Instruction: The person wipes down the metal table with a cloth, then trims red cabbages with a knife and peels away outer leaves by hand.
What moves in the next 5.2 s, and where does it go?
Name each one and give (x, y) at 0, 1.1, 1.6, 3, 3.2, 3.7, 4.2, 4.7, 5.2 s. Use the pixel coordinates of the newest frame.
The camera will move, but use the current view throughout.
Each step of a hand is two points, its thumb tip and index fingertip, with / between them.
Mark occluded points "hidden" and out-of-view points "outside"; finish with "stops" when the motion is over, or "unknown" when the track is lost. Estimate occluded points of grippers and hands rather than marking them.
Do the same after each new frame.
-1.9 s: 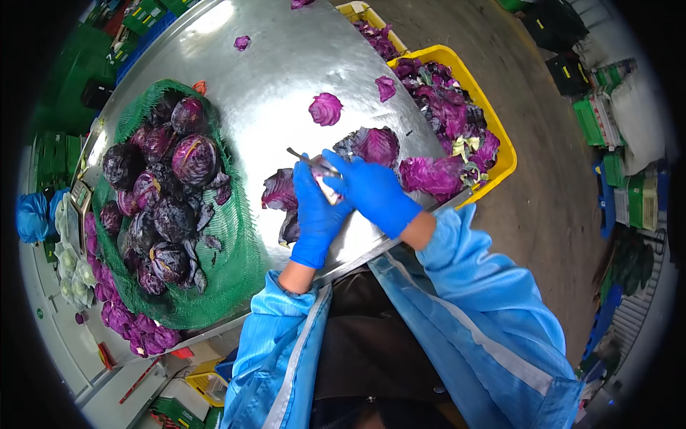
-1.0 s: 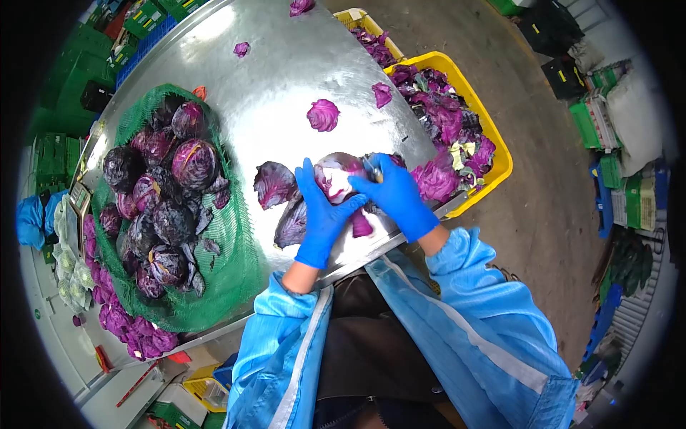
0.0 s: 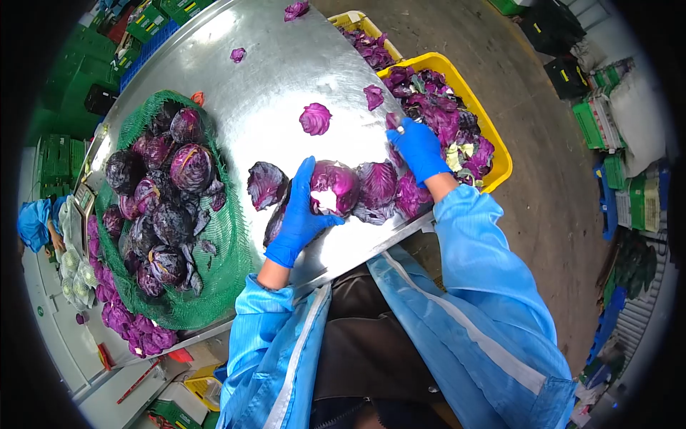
red cabbage: (333, 189) (341, 186) (329, 183) (326, 196) (330, 197) (332, 203) (330, 202) (327, 204) (311, 229)
knife: (398, 127) (315, 150) (350, 165) (329, 179) (316, 178) (309, 182) (318, 204) (348, 173) (335, 153)
left hand: (343, 220)/(311, 159) (356, 213)/(316, 166) (334, 207)/(291, 177) (348, 213)/(303, 167) (356, 210)/(304, 161) (353, 224)/(302, 171) (352, 219)/(302, 182) (344, 218)/(298, 186) (319, 250)/(288, 208)
right hand: (374, 135)/(384, 125) (345, 167)/(349, 157) (336, 180)/(340, 155) (336, 195)/(334, 159) (338, 203)/(343, 181) (344, 200)/(336, 181) (351, 203)/(336, 191) (348, 193)/(341, 166) (348, 168)/(351, 159)

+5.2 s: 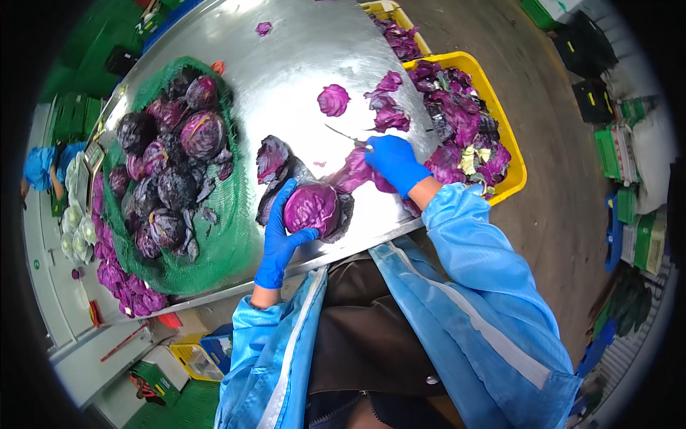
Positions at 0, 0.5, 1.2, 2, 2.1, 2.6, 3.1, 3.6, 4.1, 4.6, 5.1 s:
red cabbage: (313, 210) (308, 213) (295, 201) (300, 196) (306, 200) (303, 190) (315, 176) (336, 162) (329, 184) (333, 186) (331, 191)
knife: (348, 137) (288, 181) (308, 198) (338, 172) (325, 178) (314, 147) (349, 163) (334, 154) (386, 128) (296, 163) (305, 143)
left hand: (318, 232)/(293, 185) (321, 232)/(290, 188) (291, 201)/(281, 183) (288, 194)/(281, 174) (290, 194)/(283, 174) (280, 201)/(294, 185) (335, 196)/(286, 150) (357, 174)/(328, 140) (344, 205)/(301, 163) (345, 211)/(308, 161) (342, 201)/(301, 166)
right hand: (359, 154)/(364, 145) (312, 198)/(321, 183) (319, 213)/(311, 189) (330, 180)/(326, 155) (325, 189)/(315, 169) (324, 200)/(315, 156) (333, 169)/(344, 144) (350, 174)/(357, 142) (376, 136)/(387, 136) (323, 173)/(317, 149) (327, 155)/(329, 146)

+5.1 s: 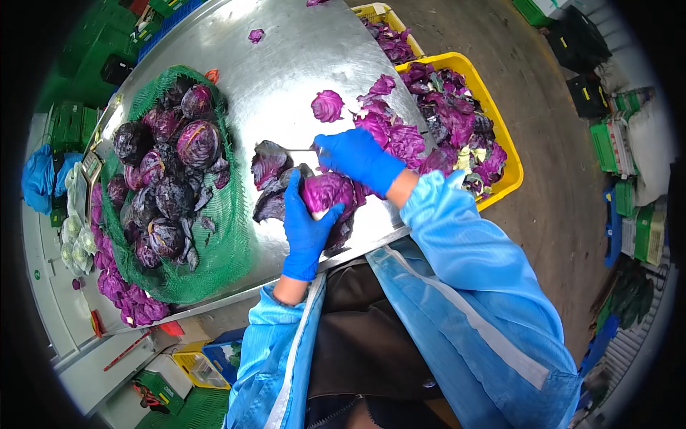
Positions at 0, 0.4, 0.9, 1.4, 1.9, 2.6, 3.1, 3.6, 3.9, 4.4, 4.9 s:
red cabbage: (327, 197) (321, 205) (318, 217) (306, 216) (310, 219) (294, 206) (304, 209) (296, 212) (273, 214) (250, 225) (116, 301)
knife: (300, 150) (332, 171) (310, 176) (305, 175) (297, 188) (314, 157) (292, 153) (322, 97) (271, 152) (286, 176) (328, 153)
bunch of loose cabbage leaves: (393, 142) (393, 142) (393, 142) (393, 142) (393, 142) (393, 142) (393, 142) (393, 142) (393, 142) (271, 202) (315, 183)
left hand: (338, 207)/(297, 174) (334, 220)/(302, 187) (330, 221)/(298, 194) (322, 235)/(277, 191) (325, 238)/(283, 190) (267, 205)/(271, 184) (266, 197)/(288, 182) (302, 210)/(294, 188) (304, 219)/(282, 192) (237, 221)/(241, 210) (106, 313)/(108, 300)
right hand: (322, 161)/(323, 152) (330, 187)/(332, 169) (324, 197)/(326, 186) (320, 205)/(312, 181) (331, 202)/(325, 189) (332, 188)/(328, 177) (309, 200)/(298, 172) (334, 137)/(329, 87) (282, 205)/(268, 156) (269, 206)/(271, 183) (326, 187)/(329, 170)

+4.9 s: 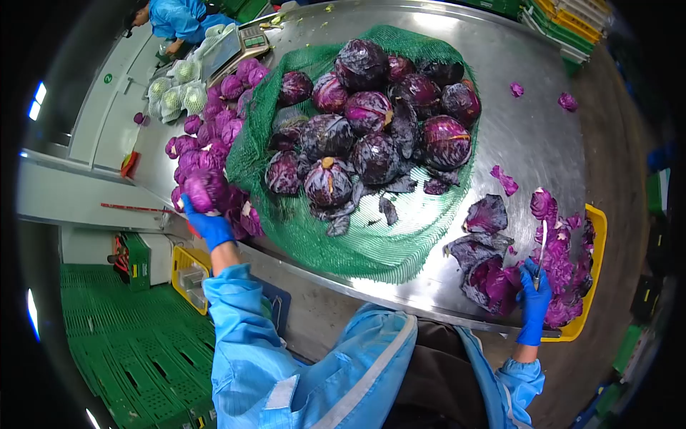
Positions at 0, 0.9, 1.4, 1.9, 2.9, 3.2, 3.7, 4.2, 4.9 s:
red cabbage: (445, 143) (445, 143) (445, 143) (451, 144) (511, 238) (516, 235) (499, 218) (497, 217) (510, 242)
knife: (541, 252) (496, 263) (587, 285) (539, 273) (534, 274) (542, 255) (540, 258) (515, 223) (525, 255)
bunch of loose cabbage leaves: (514, 263) (512, 267) (581, 263) (579, 284) stops
left hand: (182, 193)/(193, 180) (196, 119)/(184, 121) (354, 139)/(352, 116) (464, 161)/(455, 111) (511, 268)/(522, 223) (518, 268)/(527, 216) (509, 229)/(499, 204) (506, 226)/(498, 201) (522, 263)/(512, 226)
right hand: (524, 274)/(530, 262) (489, 263)/(484, 266) (583, 281)/(586, 280) (530, 289)/(532, 281) (525, 295)/(530, 285) (534, 272)/(528, 270) (536, 259)/(539, 249) (511, 245)/(513, 245) (520, 270)/(521, 269)

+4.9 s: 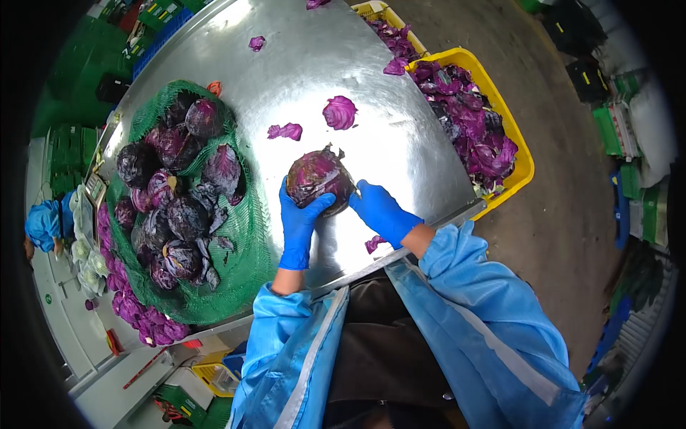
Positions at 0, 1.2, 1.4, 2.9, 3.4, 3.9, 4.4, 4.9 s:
red cabbage: (318, 182) (370, 173) (361, 170) (363, 162) (361, 173) (358, 156) (357, 170) (355, 170)
knife: (347, 178) (398, 192) (401, 182) (394, 145) (370, 147) (357, 145) (385, 122) (406, 144)
cabbage stem end: hidden hidden (412, 163) (428, 217) stops
left hand: (331, 197)/(302, 171) (377, 179)/(350, 166) (357, 174)/(350, 166) (365, 159)/(347, 152) (361, 169)/(334, 143) (376, 160)/(347, 134) (367, 185)/(329, 147) (370, 186)/(329, 150)
right hand: (351, 197)/(359, 191) (398, 198)/(411, 169) (395, 203)/(395, 192) (392, 145)/(396, 151) (374, 176)/(387, 148) (373, 158)/(391, 156) (379, 140)/(396, 142) (396, 148)/(410, 148)

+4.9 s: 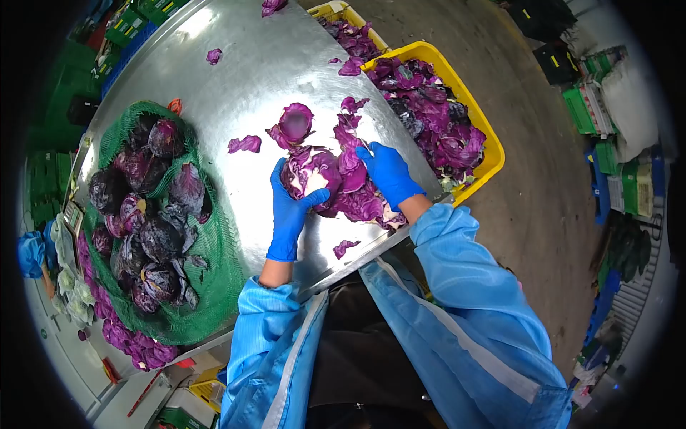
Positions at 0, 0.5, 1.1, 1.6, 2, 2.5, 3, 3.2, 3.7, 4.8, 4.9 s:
red cabbage: (313, 178) (306, 179) (323, 170) (326, 172) (326, 176) (332, 151) (325, 146) (339, 164) (328, 167) stops
knife: (364, 146) (298, 148) (316, 116) (334, 114) (328, 146) (337, 123) (331, 124) (345, 108) (356, 158) (350, 137) (341, 128)
left hand: (329, 193)/(286, 160) (314, 190)/(268, 159) (331, 190)/(301, 135) (329, 195)/(304, 135) (325, 193)/(303, 141) (354, 166)/(305, 131) (351, 155)/(311, 128) (360, 180)/(319, 140) (350, 188)/(304, 139) (347, 170)/(297, 145) (348, 172)/(300, 146)
right hand: (355, 151)/(370, 149) (318, 179)/(309, 145) (328, 136)/(330, 126) (332, 128)/(345, 118) (323, 161)/(317, 137) (346, 145)/(358, 113) (340, 138)/(343, 124) (339, 118)/(353, 114) (338, 177)/(353, 134) (341, 147)/(352, 132) (337, 152)/(340, 143)

